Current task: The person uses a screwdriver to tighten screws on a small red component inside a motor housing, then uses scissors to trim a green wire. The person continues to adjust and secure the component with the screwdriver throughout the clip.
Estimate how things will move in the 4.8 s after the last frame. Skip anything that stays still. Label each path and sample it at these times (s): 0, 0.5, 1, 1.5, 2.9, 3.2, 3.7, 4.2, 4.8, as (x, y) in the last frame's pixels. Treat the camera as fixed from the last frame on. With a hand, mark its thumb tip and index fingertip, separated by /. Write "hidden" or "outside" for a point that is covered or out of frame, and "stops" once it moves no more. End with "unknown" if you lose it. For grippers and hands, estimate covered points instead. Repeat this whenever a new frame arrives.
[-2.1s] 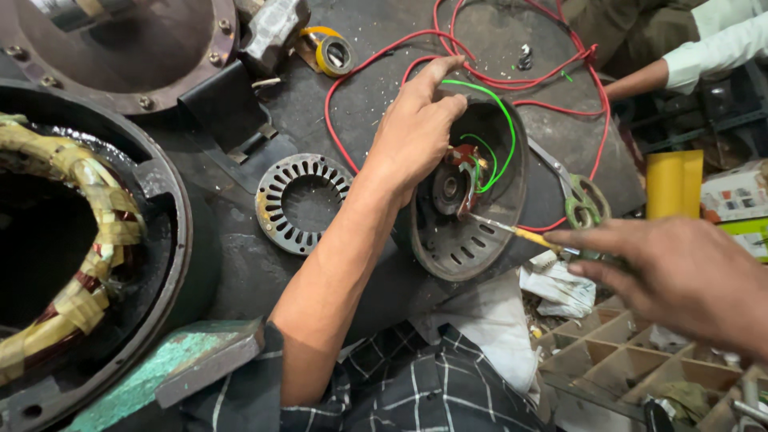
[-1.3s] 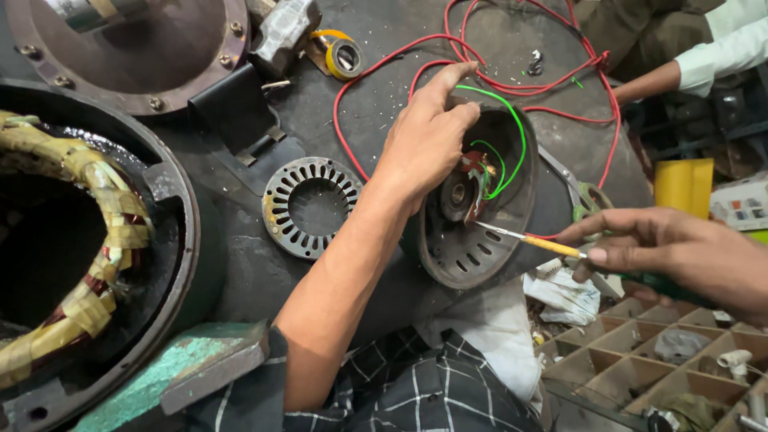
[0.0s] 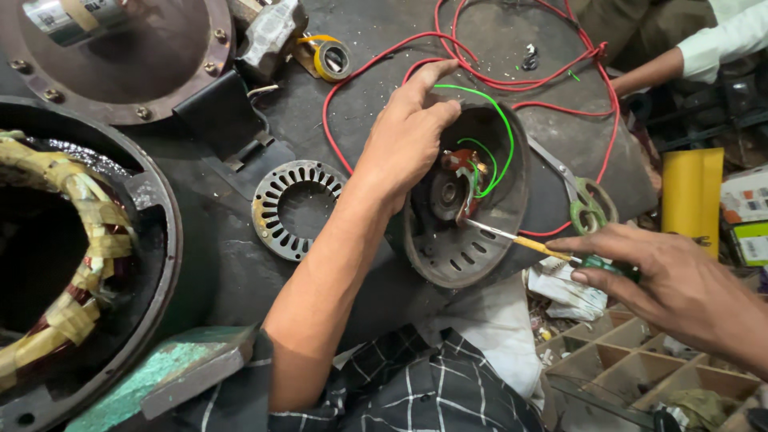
screwdriver with green handle and yellow sleeve: (554, 252) (553, 254) (541, 254) (527, 244) (536, 239) (543, 242) (530, 240) (540, 242) (551, 239)
right hand: (576, 280)/(557, 241) (572, 280)/(565, 247) (584, 299)/(548, 250) (595, 298)/(541, 240) (599, 278)/(555, 236) (576, 275)/(541, 226) (599, 288)/(547, 237) (616, 300)/(542, 241) (575, 253)/(554, 235)

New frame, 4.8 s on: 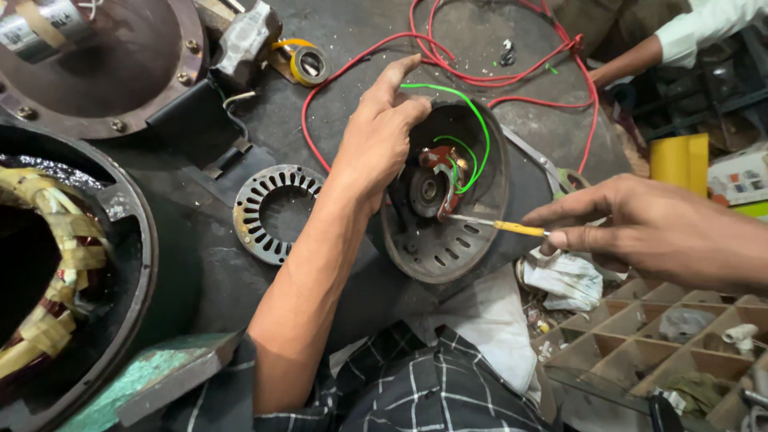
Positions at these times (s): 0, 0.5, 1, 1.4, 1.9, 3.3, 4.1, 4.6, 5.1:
screwdriver with green handle and yellow sleeve: (534, 232) (529, 233) (524, 227) (534, 234) (523, 230) (524, 231) (532, 234) (510, 225) (535, 187)
left hand: (423, 107)/(416, 57) (423, 107)/(418, 58) (422, 108)/(416, 60) (423, 104)/(417, 54) (419, 107)/(415, 60) (416, 104)/(414, 56) (420, 108)/(416, 59) (416, 105)/(412, 58) (406, 101)/(410, 65)
right hand: (558, 244)/(538, 227) (585, 283)/(519, 228) (604, 275)/(527, 223) (544, 249)/(517, 220) (566, 263)/(529, 218) (580, 269)/(544, 226) (554, 255)/(532, 225) (556, 252)/(526, 220) (582, 231)/(558, 194)

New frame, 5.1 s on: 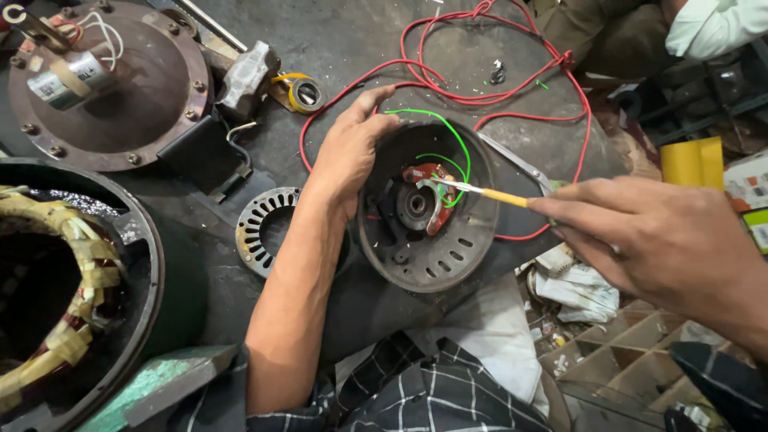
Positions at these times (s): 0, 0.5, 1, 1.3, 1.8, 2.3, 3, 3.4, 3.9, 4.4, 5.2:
screwdriver with green handle and yellow sleeve: (518, 200) (497, 185) (497, 182) (485, 176) (476, 167) (499, 166) (489, 168) (469, 167) (471, 164) (477, 162) (542, 168)
right hand: (566, 242)/(541, 207) (549, 215)/(512, 186) (550, 211)/(509, 182) (539, 220)/(509, 190) (542, 191)/(502, 161) (560, 189)/(534, 166) (559, 192)/(519, 171) (550, 189)/(480, 168) (561, 183)/(486, 153) (536, 174)/(500, 150) (561, 195)/(561, 171)

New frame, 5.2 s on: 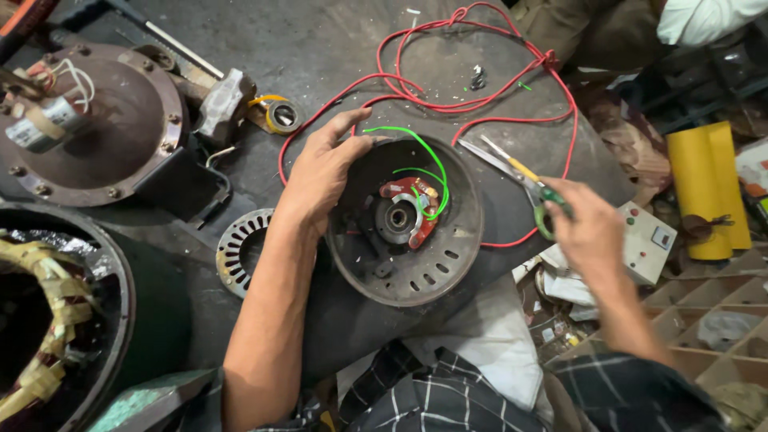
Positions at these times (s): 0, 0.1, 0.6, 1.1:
screwdriver with green handle and yellow sleeve: (526, 172) (517, 171) (513, 182) (513, 182)
green wire: (436, 157) (436, 157) (432, 162) (495, 222)
right hand: (547, 198)/(545, 174) (534, 194)/(532, 171) (430, 190)/(436, 179) (473, 250)/(469, 238)

